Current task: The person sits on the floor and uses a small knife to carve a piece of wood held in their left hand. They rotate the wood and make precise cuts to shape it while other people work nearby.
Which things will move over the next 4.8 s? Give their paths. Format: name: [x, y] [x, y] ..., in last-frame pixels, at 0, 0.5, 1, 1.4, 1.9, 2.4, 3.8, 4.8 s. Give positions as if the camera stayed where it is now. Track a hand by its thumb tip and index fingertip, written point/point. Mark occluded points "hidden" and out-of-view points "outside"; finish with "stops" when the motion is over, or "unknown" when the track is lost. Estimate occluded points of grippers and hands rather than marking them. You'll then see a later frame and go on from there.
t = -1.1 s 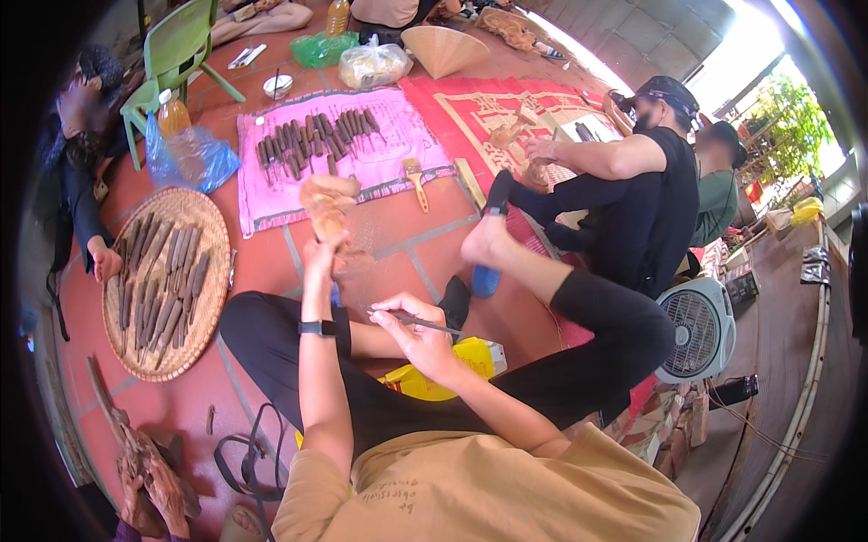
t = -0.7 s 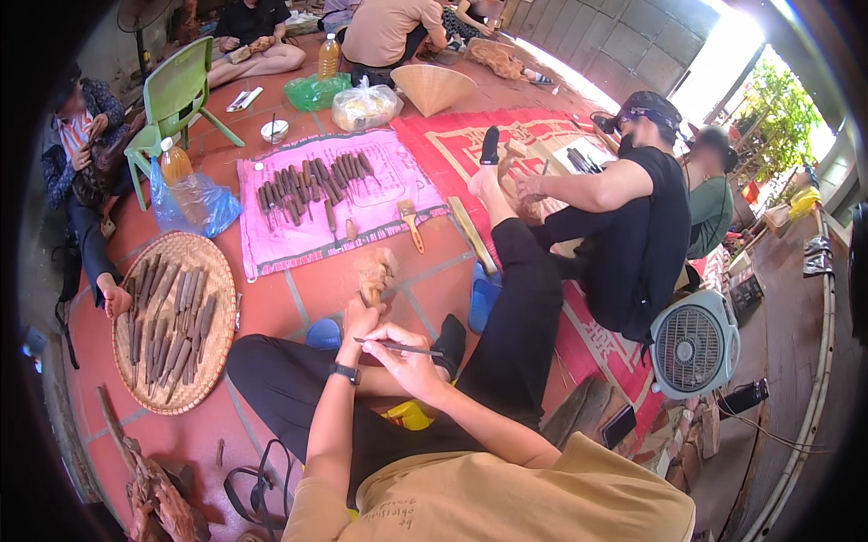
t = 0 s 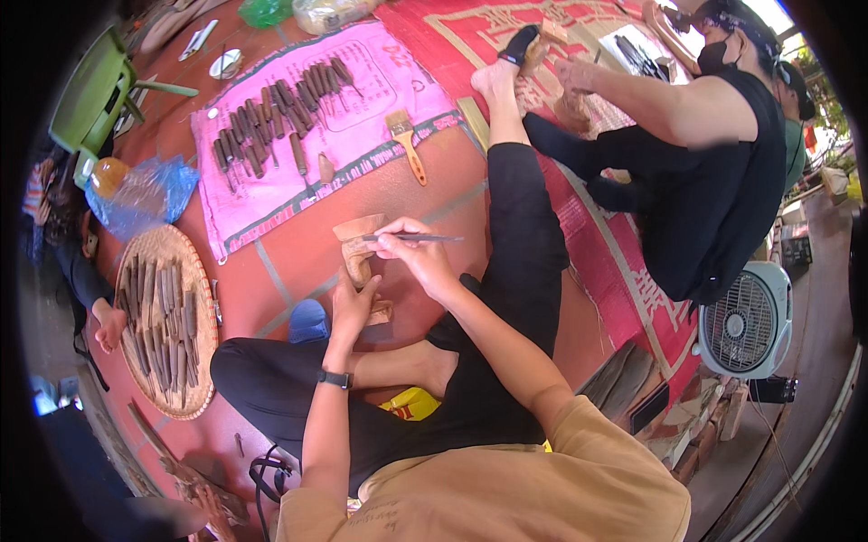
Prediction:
thin metal carving knife: [414, 237] [429, 227] [409, 247] [420, 234] [414, 240] [401, 232] [393, 232] [386, 234]
left hand: [378, 278]/[359, 265] [371, 283]/[364, 278] [386, 278]/[374, 264] [365, 260]/[371, 258] [344, 260]/[368, 263] [351, 261]/[368, 260] [378, 277]/[356, 252] [377, 274]/[363, 254]
right hand: [384, 237]/[379, 235] [400, 226]/[398, 225] [383, 256]/[382, 250] [395, 240]/[396, 235] [389, 246]/[392, 240] [380, 240]/[382, 237] [377, 248]/[380, 243] [375, 244]/[376, 241]

